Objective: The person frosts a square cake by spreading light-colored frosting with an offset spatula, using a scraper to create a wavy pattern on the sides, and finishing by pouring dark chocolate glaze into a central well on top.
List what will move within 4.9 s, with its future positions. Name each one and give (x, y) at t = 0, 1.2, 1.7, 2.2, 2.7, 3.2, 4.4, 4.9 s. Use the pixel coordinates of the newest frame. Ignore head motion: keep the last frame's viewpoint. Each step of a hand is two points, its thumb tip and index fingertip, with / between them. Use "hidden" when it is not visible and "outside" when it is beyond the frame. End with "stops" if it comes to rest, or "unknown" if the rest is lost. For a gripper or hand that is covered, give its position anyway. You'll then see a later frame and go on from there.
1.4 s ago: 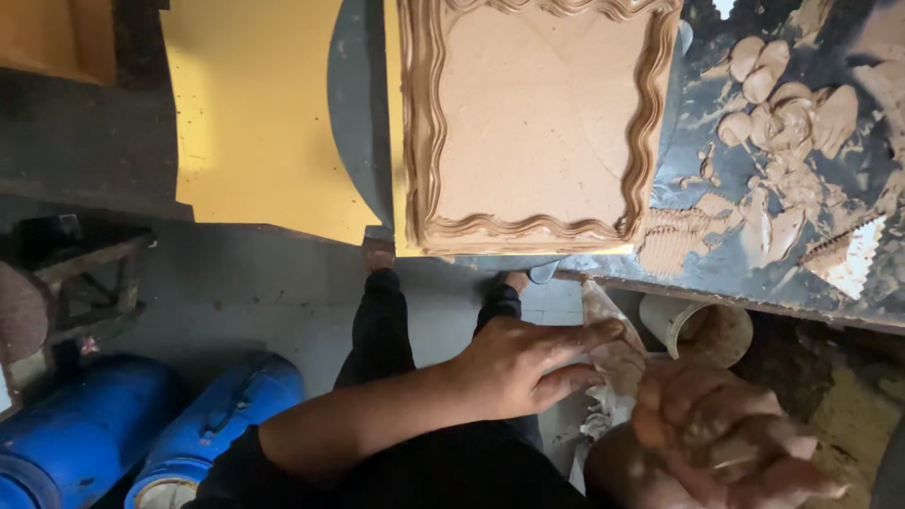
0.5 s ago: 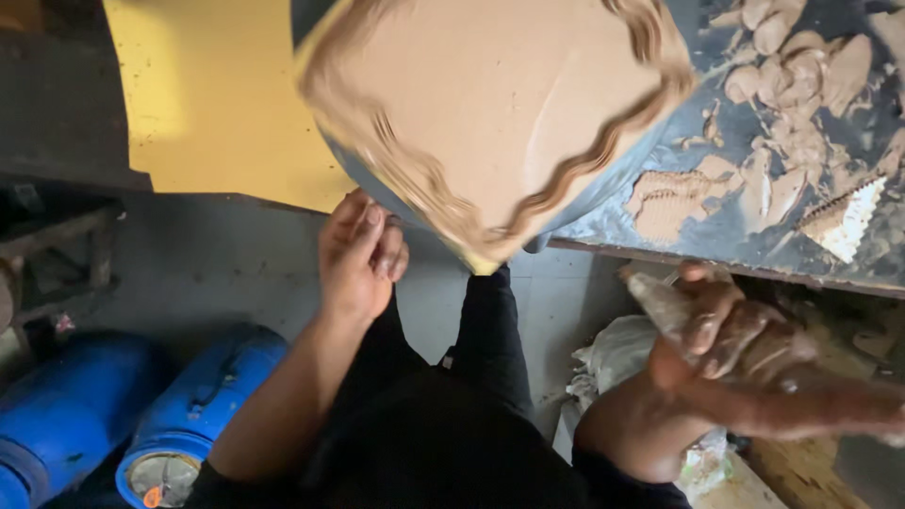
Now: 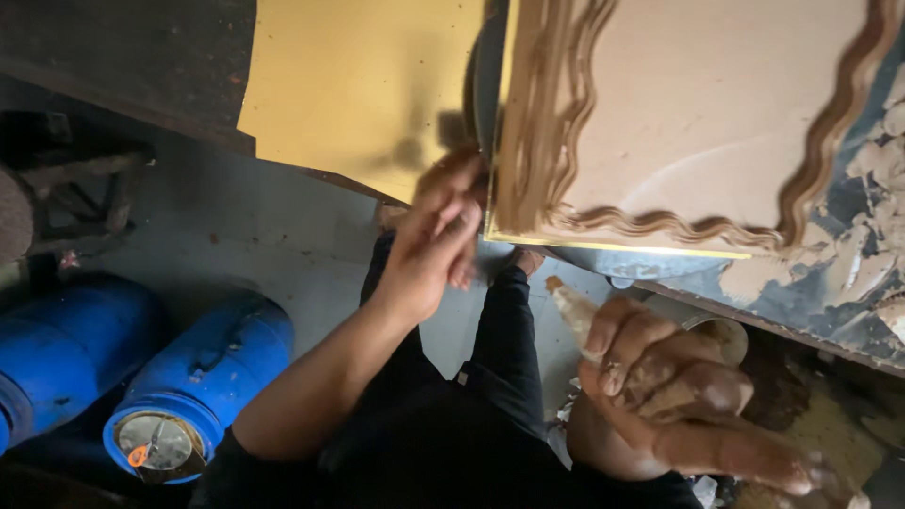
square frosted cake on gold board: (693, 110) outside stops
round gray cake turntable: (665, 113) outside stops
piping bag of light brown frosting: (636, 353) hidden outside outside outside stops
left hand: (461, 209)/(474, 166) (603, 451)/(637, 344) (723, 454)/(766, 352) (686, 389)/(707, 342) outside outside outside outside
right hand: (803, 482)/(666, 419) (644, 393)/(682, 400) outside/(817, 443) (900, 296)/(854, 324) outside (878, 115)/outside outside outside

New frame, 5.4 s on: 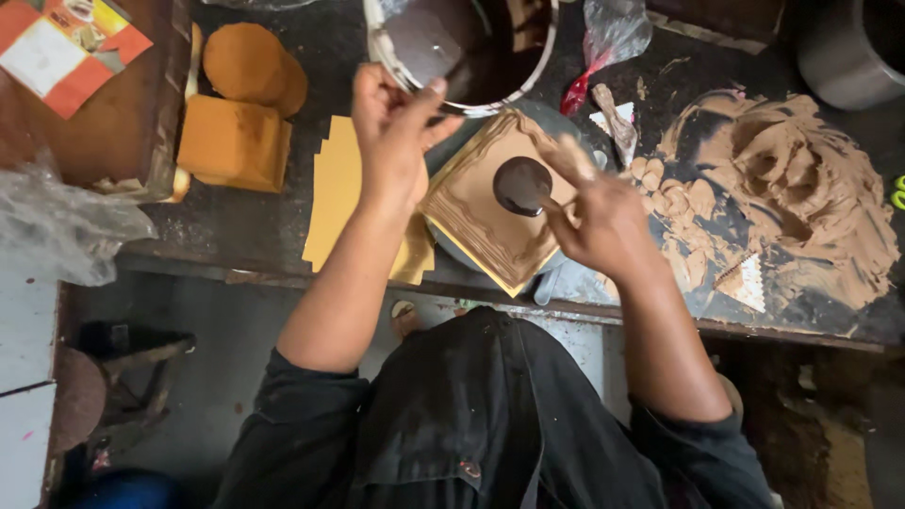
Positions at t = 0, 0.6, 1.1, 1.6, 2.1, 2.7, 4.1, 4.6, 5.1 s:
square frosted cake on gold board: (509, 201) (509, 201) (538, 186) (557, 143) (549, 132) (592, 113) (607, 144) (611, 151) (587, 154)
white tub of chocolate glaze: (464, 40) (416, 41) stops
left hand: (443, 85)/(416, 72) (405, 127)/(415, 138) (429, 220)/(437, 216) (453, 143)/(487, 155) (464, 150)/(488, 146) (461, 131)/(486, 113) (500, 157)/(512, 140) (507, 169)/(516, 149) (478, 171)/(494, 150)
right hand: (553, 203)/(564, 141) (620, 270)/(617, 254) (619, 240)/(588, 240) (656, 168)/(619, 187) (643, 163)/(617, 158) (713, 194)/(660, 195) (650, 226)/(617, 191) (638, 230)/(612, 196) (622, 232)/(598, 203)

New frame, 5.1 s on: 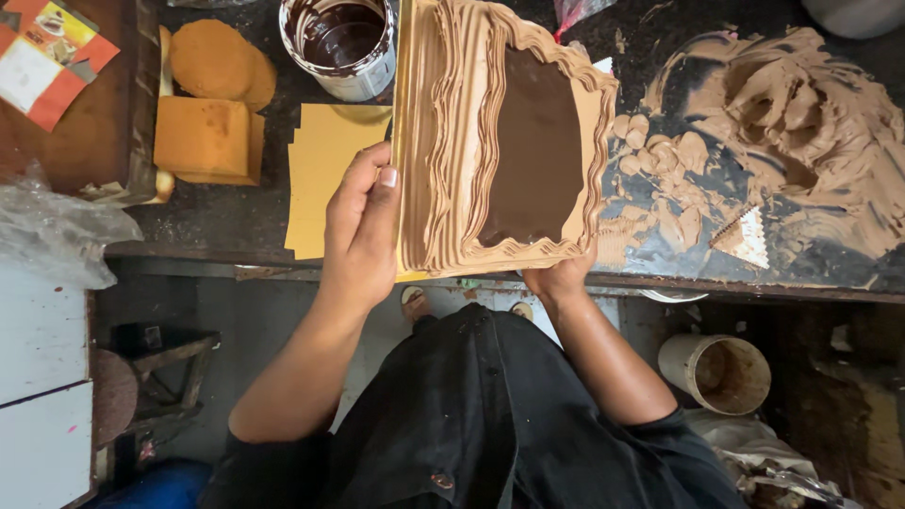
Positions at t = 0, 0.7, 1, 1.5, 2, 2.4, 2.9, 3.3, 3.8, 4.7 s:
square frosted cake on gold board: (506, 144) (501, 145) (480, 148) (463, 189) (462, 196) (456, 200) (456, 200) (454, 200) (458, 200) (468, 200)
left hand: (390, 175)/(410, 149) (383, 174)/(406, 151) (373, 175)/(393, 156) (367, 203)/(383, 195) (367, 214)/(382, 209) (364, 217)/(379, 214) (364, 218)/(378, 214) (362, 218)/(380, 213) (364, 219)/(380, 215) (377, 231)/(394, 225)
right hand: (585, 212)/(558, 184) (584, 214)/(555, 188) (598, 205)/(552, 184) (568, 217)/(523, 213) (569, 217)/(522, 215) (563, 220)/(518, 218) (565, 215)/(518, 214) (565, 215)/(518, 215) (568, 215)/(521, 214) (579, 206)/(536, 209)

